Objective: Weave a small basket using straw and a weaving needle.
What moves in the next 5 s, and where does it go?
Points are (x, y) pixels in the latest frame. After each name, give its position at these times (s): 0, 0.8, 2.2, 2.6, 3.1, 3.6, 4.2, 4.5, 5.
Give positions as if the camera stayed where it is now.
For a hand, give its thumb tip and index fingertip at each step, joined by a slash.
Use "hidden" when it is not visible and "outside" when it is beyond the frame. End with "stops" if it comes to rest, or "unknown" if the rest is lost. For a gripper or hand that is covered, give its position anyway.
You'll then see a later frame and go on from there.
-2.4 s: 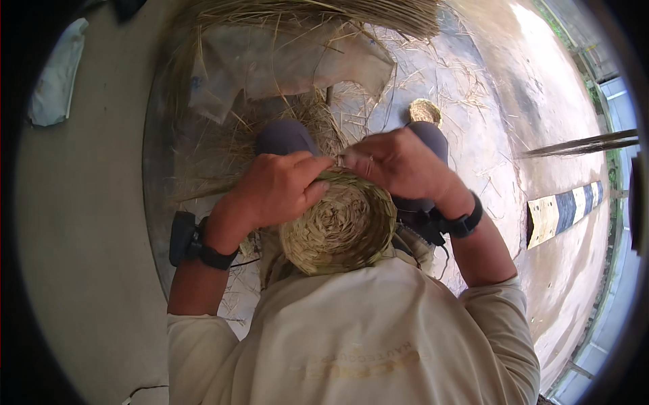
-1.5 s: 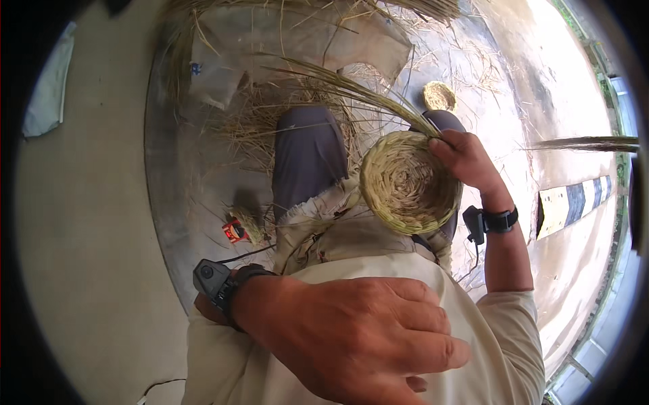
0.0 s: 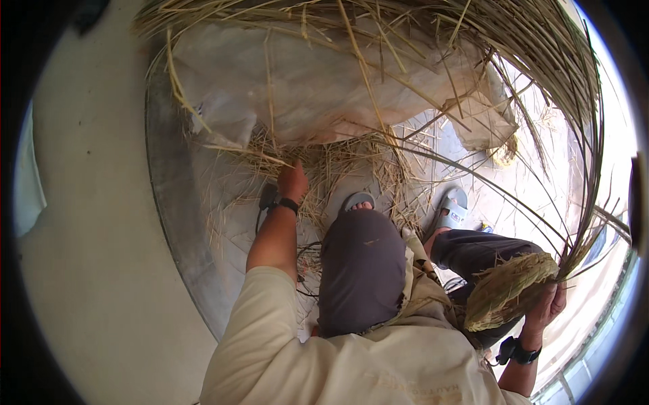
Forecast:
partly woven straw basket: (510, 291) (506, 304) (504, 285) (500, 260) (454, 297) (428, 290) (420, 285) (426, 305) (440, 372)
handful of straw strands: hidden hidden (264, 177) (240, 171) (170, 259) (293, 345) (319, 327) (351, 339) (389, 359)
left hand: (300, 173)/(296, 165) (296, 171)/(295, 170) (266, 189)/(264, 186) (232, 195)/(233, 191) (173, 267)/(171, 257) (292, 353)/(282, 339) (322, 332)/(319, 314) (339, 342)/(342, 336) (411, 353)/(423, 347)
right hand: (552, 285)/(550, 269) (552, 291)/(551, 277) (551, 280)/(550, 262) (549, 264)/(546, 251) (503, 300)/(512, 283) (455, 277)/(457, 264) (451, 313)/(451, 307) (462, 324)/(466, 306) outside/(431, 389)

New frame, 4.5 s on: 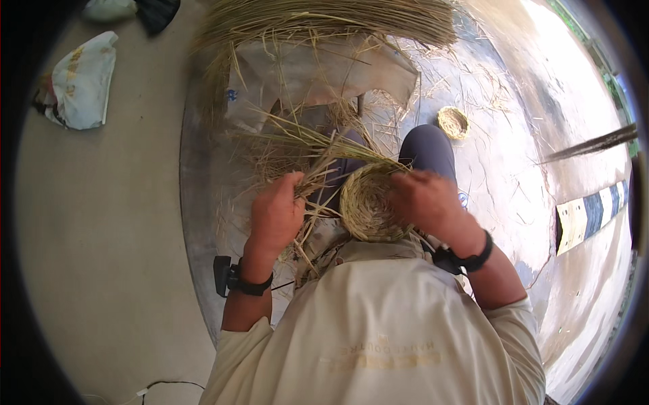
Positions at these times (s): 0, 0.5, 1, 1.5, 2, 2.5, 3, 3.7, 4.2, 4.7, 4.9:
handful of straw strands: (307, 187) (334, 198) (344, 199) (350, 208) (354, 208) (358, 205) (360, 196) (359, 201) (359, 205) (360, 202) (338, 201)
left hand: (300, 194)/(300, 176) (352, 197)/(357, 182) (357, 201)/(356, 183) (352, 217)/(347, 201) (351, 218)/(351, 205) (353, 214)/(350, 203) (381, 208)/(362, 177) (370, 197)/(363, 187) (373, 210)/(359, 201) (358, 207)/(352, 206) (336, 208)/(329, 206)
right hand: (400, 192)/(400, 180) (346, 216)/(344, 158) (362, 197)/(371, 184) (393, 193)/(394, 185) (411, 168)/(411, 136) (370, 220)/(370, 162) (369, 201)/(379, 197) (414, 187)/(423, 142) (376, 211)/(382, 200) (370, 210)/(381, 205) (367, 206)/(371, 198)

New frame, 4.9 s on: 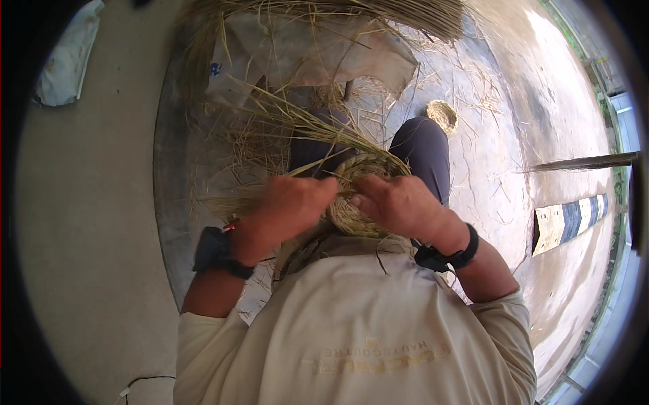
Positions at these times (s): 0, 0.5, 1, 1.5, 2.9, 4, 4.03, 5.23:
handful of straw strands: (330, 188) (239, 159) (335, 165) (340, 152) (342, 146) (352, 152) (352, 152) (354, 159)
left hand: (327, 196)/(320, 194) (234, 166)/(229, 164) (333, 178)/(339, 156) (339, 165)/(344, 143) (358, 158)/(350, 149) (359, 167)/(363, 149) (359, 168)/(360, 151) (349, 169)/(347, 152)
right hand: (363, 197)/(368, 188) (381, 152)/(381, 141) (368, 155)/(370, 144) (374, 147)/(374, 140) (373, 155)/(367, 154) (371, 161)/(375, 153) (371, 160)/(375, 152) (364, 165)/(363, 150)

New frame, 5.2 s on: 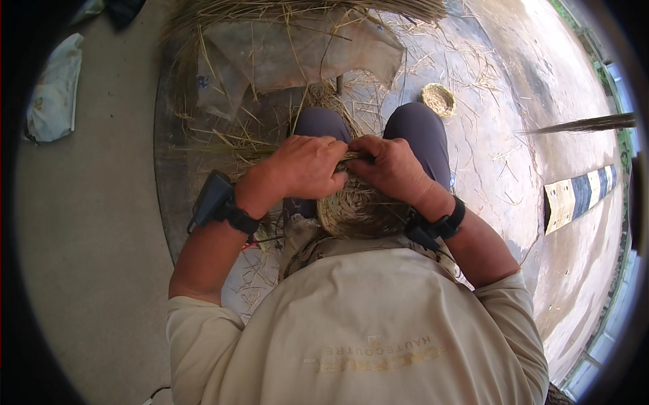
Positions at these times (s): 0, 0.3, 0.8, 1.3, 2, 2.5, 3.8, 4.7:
partly woven straw basket: (364, 198) (364, 197) (364, 198) (370, 199) (373, 200) (375, 201) (375, 199) (351, 181)
metal weaving needle with thread: hidden hidden hidden hidden (399, 203) hidden hidden (426, 141)
left hand: (341, 170)/(337, 153) (339, 173)/(328, 160) (344, 174)/(339, 159) (350, 174)/(349, 160) (346, 173)/(345, 157) (348, 180)/(347, 165) (351, 178)/(353, 163) (322, 157)/(312, 156)
right hand: (355, 165)/(353, 149) (356, 166)/(352, 148) (357, 164)/(350, 153) (405, 216)/(403, 214) (430, 215)/(430, 209) (553, 173)/(552, 169) (389, 102)/(368, 110) (441, 162)/(443, 164)

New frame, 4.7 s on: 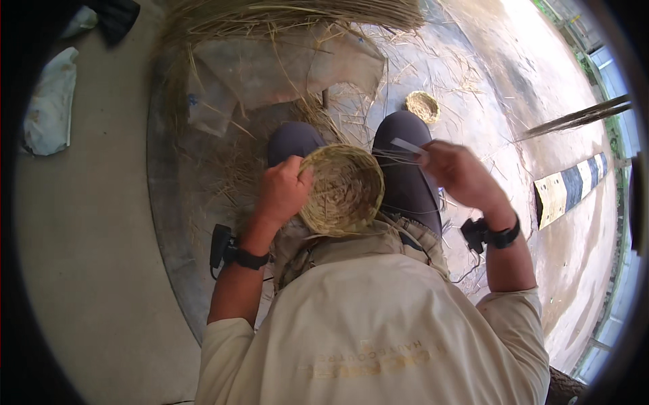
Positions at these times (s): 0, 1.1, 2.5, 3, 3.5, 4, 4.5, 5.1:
partly woven straw basket: (339, 190) (155, 203) (171, 223) (317, 175) (339, 177) (359, 193) (334, 200) (306, 187)
metal weaving needle with thread: (410, 147) hidden hidden (307, 178) (323, 178) (329, 185) (334, 192) hidden
left hand: (309, 169)/(300, 167) (127, 204)/(125, 209) (143, 221)/(140, 226) (267, 159)/(261, 151) (291, 160)/(285, 149) (315, 174)/(311, 158) (312, 183)/(313, 166) (270, 168)/(273, 151)
right hand: (425, 166)/(428, 168) (565, 166)/(566, 161) (597, 209)/(599, 199) (333, 207)/(330, 196) (344, 196)/(340, 190) (335, 179)/(337, 182) (346, 163)/(360, 163) (436, 88)/(401, 75)

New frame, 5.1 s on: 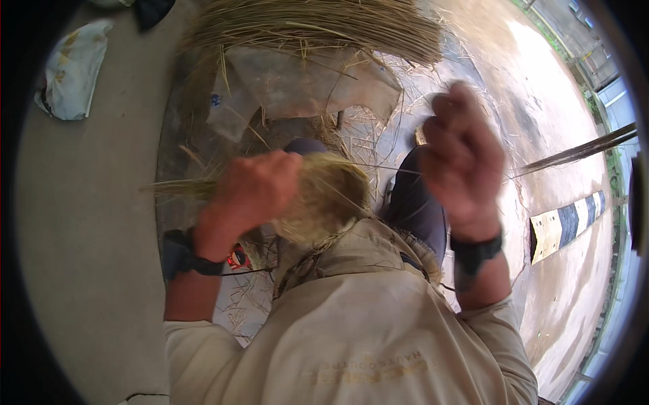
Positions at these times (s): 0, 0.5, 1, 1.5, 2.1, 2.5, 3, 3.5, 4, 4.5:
partly woven straw basket: (319, 199) (159, 189) (271, 213) (322, 228) (321, 227) (324, 227) (321, 223) (232, 183) (179, 193) (306, 198)
metal weaving needle with thread: hidden hidden (473, 135) (419, 147) (342, 168) hidden hidden hidden hidden (298, 195)
left hand: (288, 178)/(293, 162) (132, 177)/(129, 180) (238, 190)/(235, 178) (298, 198)/(314, 174) (290, 203)/(292, 188) (297, 202)/(296, 192) (295, 201)/(287, 194) (200, 176)/(193, 179) (153, 196)/(150, 203) (267, 184)/(261, 179)
right hand: (446, 123)/(419, 111) (573, 184)/(574, 177) (486, 155)/(480, 135) (386, 183)/(380, 195) (345, 183)/(361, 192) (305, 143)/(297, 141) (300, 257)/(291, 252) (503, 142)/(492, 133) (554, 173)/(551, 160) (312, 213)/(310, 202)

